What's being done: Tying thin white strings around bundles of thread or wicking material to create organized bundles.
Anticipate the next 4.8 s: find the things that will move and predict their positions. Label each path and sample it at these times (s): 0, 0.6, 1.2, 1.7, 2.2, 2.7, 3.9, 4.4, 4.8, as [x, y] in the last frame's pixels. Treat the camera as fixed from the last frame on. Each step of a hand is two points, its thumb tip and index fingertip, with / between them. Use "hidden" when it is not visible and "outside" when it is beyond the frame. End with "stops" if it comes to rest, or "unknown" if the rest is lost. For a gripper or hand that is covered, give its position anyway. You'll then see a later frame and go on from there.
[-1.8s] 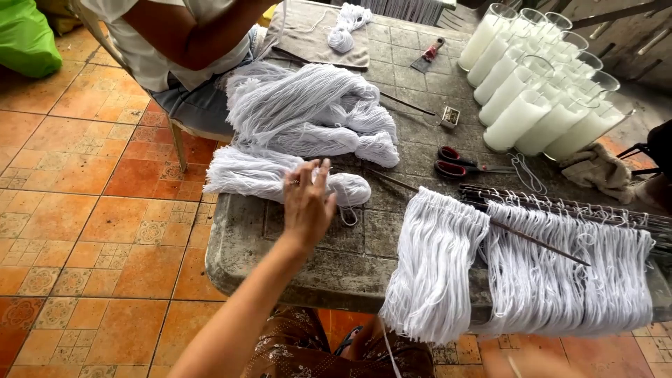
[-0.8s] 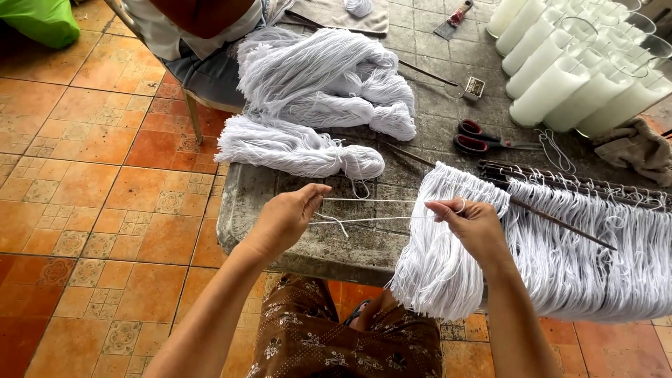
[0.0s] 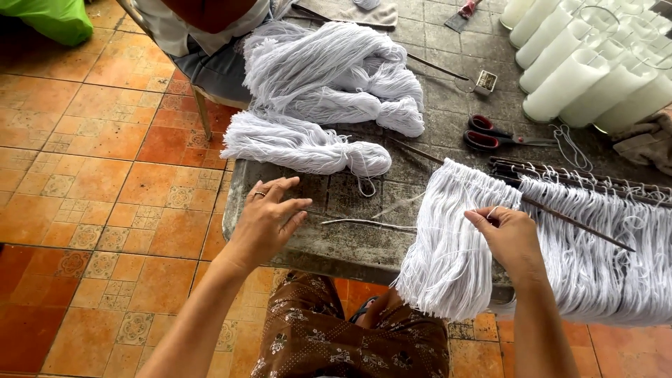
thin white string: [383, 223] [401, 223] [380, 222] [385, 226] [434, 206] [390, 237] [352, 264] [409, 233] [412, 234]
left hand: [306, 213]/[310, 206] [378, 213]/[370, 210] [329, 220]/[321, 218] [378, 224]/[374, 224] [352, 217]/[363, 225] [372, 221]/[373, 221] [383, 234]/[378, 231] [412, 246]/[403, 241] [407, 231]/[407, 231]
right hand: [469, 219]/[472, 219] [471, 219]/[476, 219] [451, 229]/[468, 203] [385, 232]/[382, 222] [515, 196]/[527, 205] [393, 235]/[407, 238] [387, 238]/[386, 234] [412, 231]/[414, 226] [420, 237]/[418, 235]

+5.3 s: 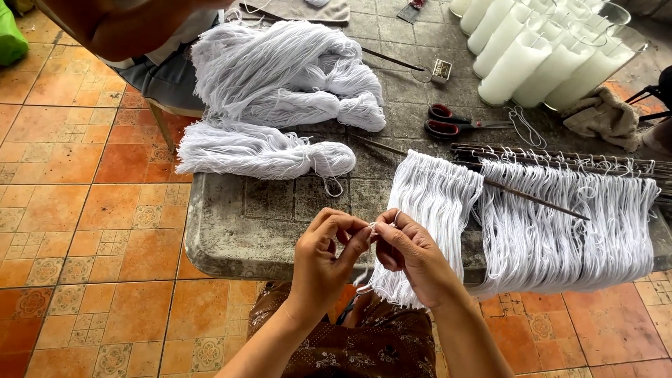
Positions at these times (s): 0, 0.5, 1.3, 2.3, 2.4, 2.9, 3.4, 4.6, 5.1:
thin white string: [372, 228] [356, 235] [352, 238] [347, 231] [345, 244] [365, 219] [367, 237] [360, 238] [355, 240]
left hand: [368, 232]/[365, 230] [344, 229]/[338, 227] [325, 237]/[314, 221] [343, 228]/[340, 217] [344, 226]/[341, 213] [364, 236]/[365, 227] [349, 230]/[357, 227] [343, 241]/[349, 244] [338, 239]/[338, 203]
right hand: [379, 225]/[378, 231] [367, 236]/[368, 241] [377, 239]/[368, 243] [360, 241]/[358, 220] [351, 245]/[351, 226] [363, 225]/[364, 225] [365, 234]/[368, 233] [376, 225]/[356, 227] [370, 228]/[371, 226]

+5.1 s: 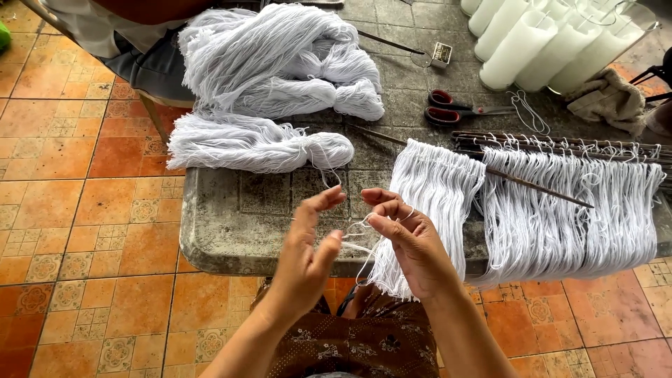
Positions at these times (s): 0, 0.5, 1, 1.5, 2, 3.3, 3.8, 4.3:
thin white string: [359, 233] [380, 235] [375, 235] [361, 234] [365, 247] [364, 249] [372, 241] [347, 224]
left hand: [341, 233]/[340, 195] [354, 232]/[366, 244] [373, 229]/[376, 226] [356, 226]/[358, 226] [358, 246]/[355, 228] [364, 254]/[360, 254] [356, 252]/[351, 252] [263, 228]/[266, 230]
right hand: [374, 221]/[375, 218] [402, 222]/[402, 233] [382, 223]/[381, 234] [364, 224]/[362, 244] [380, 224]/[364, 236] [394, 224]/[340, 217] [423, 212]/[367, 197] [463, 189]/[435, 184]

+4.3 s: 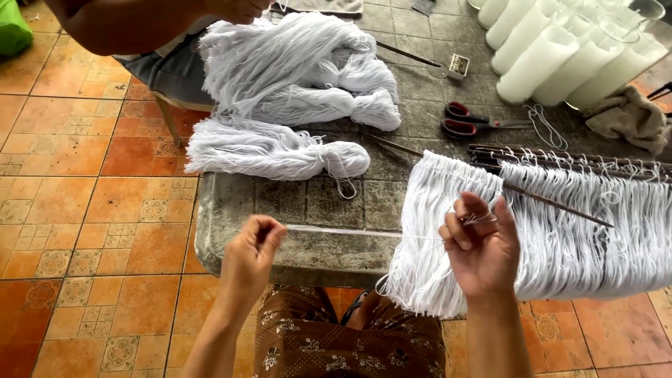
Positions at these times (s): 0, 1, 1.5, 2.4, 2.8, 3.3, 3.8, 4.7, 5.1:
thin white string: hidden [350, 215] [388, 231] [344, 216] [310, 216] [315, 217] [407, 203] [362, 237] [311, 277]
left hand: [283, 233]/[284, 235] [311, 160]/[322, 149] [364, 228]/[383, 210] [325, 208]/[319, 205] [280, 214]/[270, 213] [285, 227]/[278, 225] [366, 231]/[377, 236] [359, 262]/[365, 260] [361, 251]/[366, 241]
right hand: [488, 201]/[458, 196] [384, 302]/[387, 300] [414, 215]/[423, 198] [346, 222]/[353, 211] [342, 214]/[352, 216] [324, 230]/[329, 210] [460, 180]/[461, 185] [363, 231]/[362, 219] [377, 256]/[375, 243]

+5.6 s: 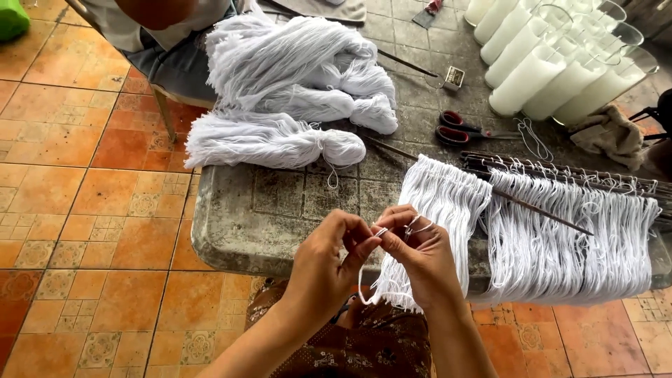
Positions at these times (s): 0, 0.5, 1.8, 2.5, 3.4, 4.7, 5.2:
thin white string: [373, 239] [372, 234] [361, 232] [382, 224] hidden hidden hidden
thin white string: hidden hidden hidden hidden [335, 168] [318, 216] [287, 216]
left hand: [380, 246]/[367, 238] [375, 234]/[373, 227] [358, 227]/[355, 232] [373, 245]/[375, 235] [313, 153]/[326, 147] [280, 207]/[278, 204] [256, 215]/[248, 216]
right hand: [380, 232]/[379, 229] [381, 229]/[379, 230] [354, 237]/[352, 225] [413, 192]/[367, 182] [345, 187]/[350, 186] [359, 209]/[368, 208] [317, 219]/[326, 219]

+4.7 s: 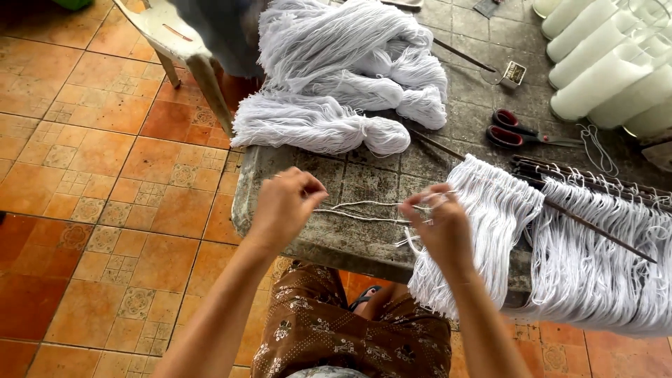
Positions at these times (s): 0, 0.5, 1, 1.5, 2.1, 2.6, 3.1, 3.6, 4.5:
thin white string: [359, 210] [328, 207] [331, 208] [382, 213] [416, 190] [416, 209] [414, 218] [450, 225] [425, 232]
left hand: [322, 197]/[320, 194] [298, 202]/[290, 203] [314, 217]/[305, 220] [373, 200]/[384, 185] [344, 186]/[339, 191] [406, 205]/[408, 206] [417, 228]/[421, 229] [442, 223]/[448, 219] [424, 247]/[424, 244]
right hand: [402, 208]/[412, 208] [358, 214]/[366, 214] [347, 216]/[346, 217] [375, 216]/[377, 217] [522, 191]/[515, 198] [405, 217]/[405, 201] [419, 220]/[416, 207] [454, 223]/[459, 214] [440, 226]/[444, 226]

